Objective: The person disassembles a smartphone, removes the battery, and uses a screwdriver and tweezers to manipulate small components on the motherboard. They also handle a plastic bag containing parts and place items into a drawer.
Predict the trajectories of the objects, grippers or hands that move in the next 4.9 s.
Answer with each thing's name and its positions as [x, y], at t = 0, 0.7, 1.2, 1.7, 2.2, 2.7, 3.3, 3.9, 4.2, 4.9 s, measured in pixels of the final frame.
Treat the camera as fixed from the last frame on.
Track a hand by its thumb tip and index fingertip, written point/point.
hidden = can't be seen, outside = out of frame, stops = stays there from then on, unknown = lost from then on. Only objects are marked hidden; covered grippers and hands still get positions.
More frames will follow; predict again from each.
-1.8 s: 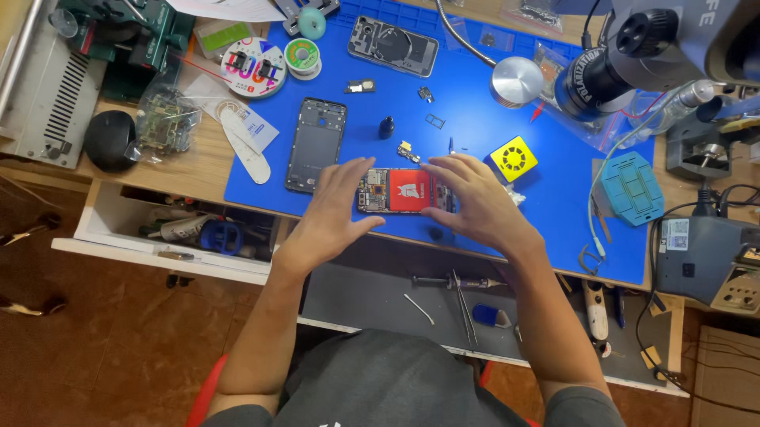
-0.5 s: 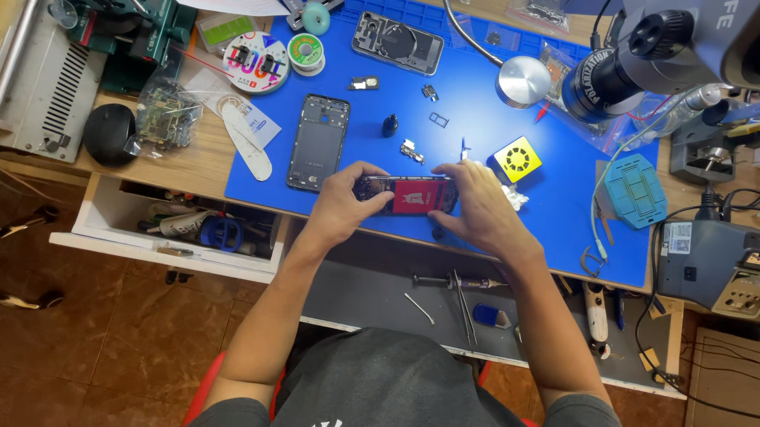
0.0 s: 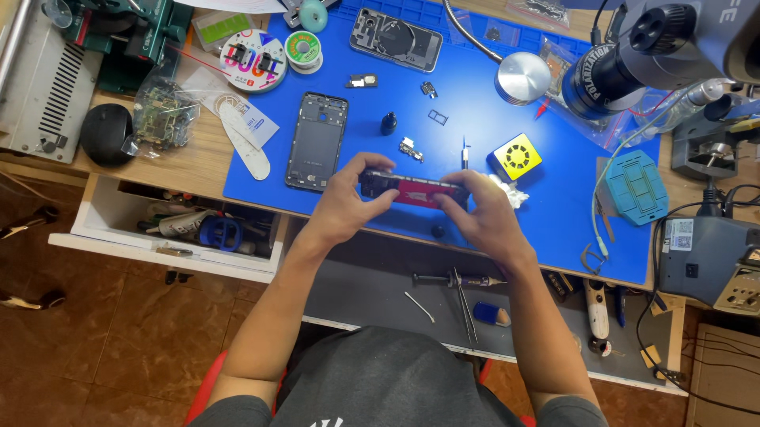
opened smartphone with red battery: [412, 191] [413, 172] [394, 168] [390, 172] [392, 184] [393, 189] [407, 190] [416, 181] [417, 177] [418, 171]
left hand: [395, 196]/[392, 165] [437, 193]/[375, 142] [419, 186]/[360, 140] [414, 189]/[363, 145] [411, 201]/[373, 151] [396, 201]/[391, 162] [410, 195]/[412, 168] [432, 200]/[411, 149] [430, 200]/[401, 137] [429, 201]/[398, 130]
right hand: [437, 200]/[441, 181] [460, 166]/[426, 167] [427, 200]/[419, 187] [417, 210]/[416, 197] [427, 178]/[424, 167] [477, 185]/[475, 178] [444, 172]/[446, 165] [451, 176]/[449, 170] [449, 169]/[446, 164] [444, 169]/[443, 167]

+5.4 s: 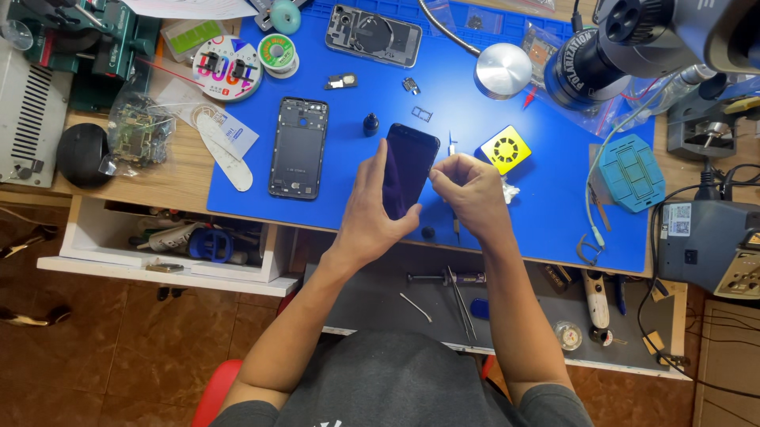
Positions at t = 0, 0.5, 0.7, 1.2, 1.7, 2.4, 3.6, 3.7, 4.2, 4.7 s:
right hand: [428, 173]/[431, 173] [428, 172]/[425, 170] [425, 171]/[424, 169] [441, 170]/[443, 189] [436, 165]/[432, 158] [430, 165]/[431, 165] [435, 165]/[430, 166] [445, 163]/[439, 174] [428, 182]/[424, 175] [419, 179]/[423, 176]

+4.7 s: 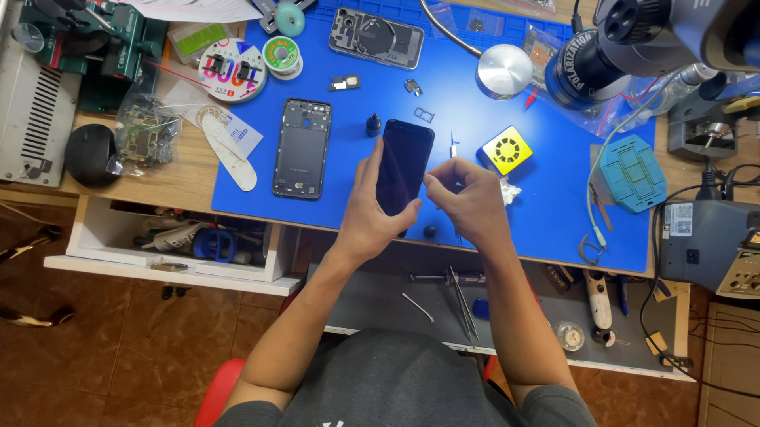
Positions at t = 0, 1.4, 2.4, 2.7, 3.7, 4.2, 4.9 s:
opened smartphone with red battery: [400, 177] [400, 175] [401, 176] [401, 175] [402, 194] stops
left hand: [417, 205]/[376, 138] [416, 203]/[374, 134] [417, 205]/[377, 137] [418, 206]/[375, 135] [422, 225]/[376, 156] [419, 226]/[389, 164] [421, 230]/[372, 159]
right hand: [421, 179]/[426, 176] [422, 177]/[425, 179] [425, 176]/[425, 172] [426, 178]/[426, 176] [429, 197]/[431, 199] [466, 194]/[467, 210] [424, 206]/[422, 201]

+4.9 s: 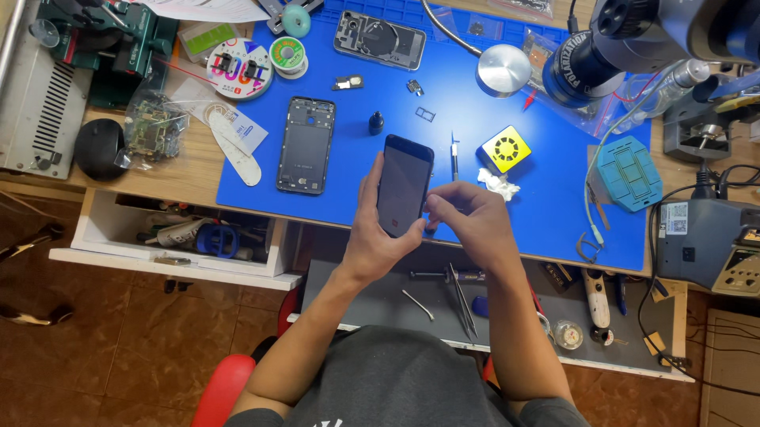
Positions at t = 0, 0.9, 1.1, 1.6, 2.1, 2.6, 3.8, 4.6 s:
left hand: [422, 223]/[375, 153] [418, 223]/[376, 148] [419, 222]/[377, 147] [424, 223]/[388, 152] [425, 218]/[383, 152] [421, 215]/[380, 151] [405, 202]/[373, 133] [396, 204]/[375, 135]
right hand: [425, 200]/[423, 195] [424, 204]/[429, 202] [426, 200]/[429, 201] [425, 199]/[424, 199] [420, 196]/[422, 190] [455, 190]/[450, 200] [425, 239]/[448, 173] [423, 231]/[445, 170]

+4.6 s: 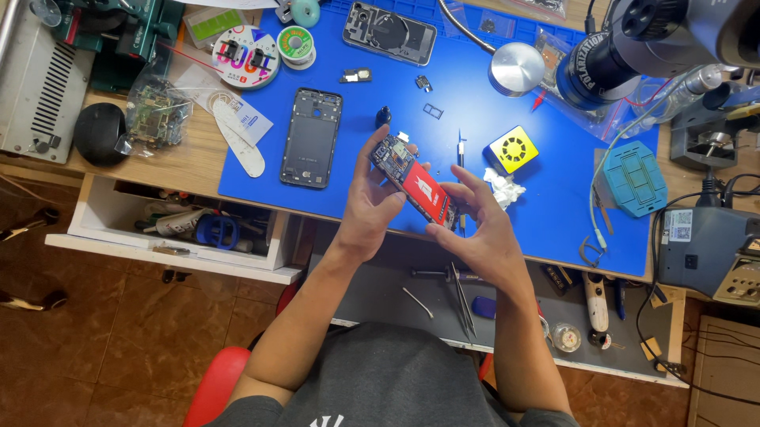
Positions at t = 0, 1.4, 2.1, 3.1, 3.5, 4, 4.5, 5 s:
opened smartphone with red battery: [416, 184] [429, 189] [429, 189] [432, 188] [430, 187] [428, 187] [430, 173] [407, 172]
left hand: [402, 200]/[383, 130] [416, 183]/[399, 139] [411, 190]/[399, 141] [425, 196]/[404, 139] [422, 196]/[401, 139] [420, 197]/[400, 138] [459, 217]/[408, 148] [435, 203]/[386, 140]
right hand: [429, 229]/[453, 168] [452, 225]/[464, 172] [445, 232]/[464, 173] [450, 228]/[469, 173] [446, 232]/[468, 173] [443, 233]/[462, 175] [451, 215]/[449, 188] [486, 196]/[476, 194]

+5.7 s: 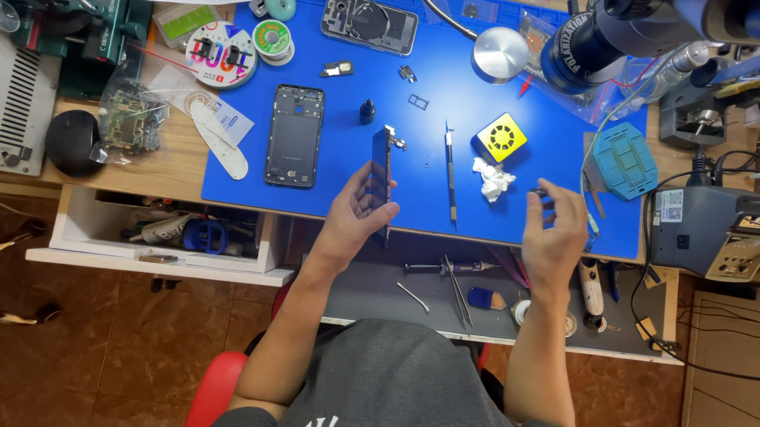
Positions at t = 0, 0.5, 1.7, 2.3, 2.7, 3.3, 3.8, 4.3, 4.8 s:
opened smartphone with red battery: [382, 185] [394, 180] [400, 186] [400, 188] [395, 186] [394, 179] [404, 186] [409, 182] [413, 188]
slim black and silver precision blade tool: [450, 176] [450, 176] [450, 176] [450, 176] [450, 176] [452, 175] [531, 213] [538, 228] [488, 222]
left hand: [397, 208]/[376, 162] [416, 218]/[369, 151] [428, 215]/[381, 154] [424, 214]/[386, 160] [415, 211]/[382, 161] [421, 213]/[366, 149] [416, 207]/[401, 161] [415, 194]/[415, 168] [425, 207]/[408, 164]
right hand: [534, 194]/[540, 182] [533, 192]/[533, 194] [433, 214]/[417, 200] [432, 213]/[415, 199] [490, 188]/[485, 182] [452, 171]/[461, 176] [536, 222]/[518, 189] [505, 207]/[512, 211] [457, 203]/[456, 188]

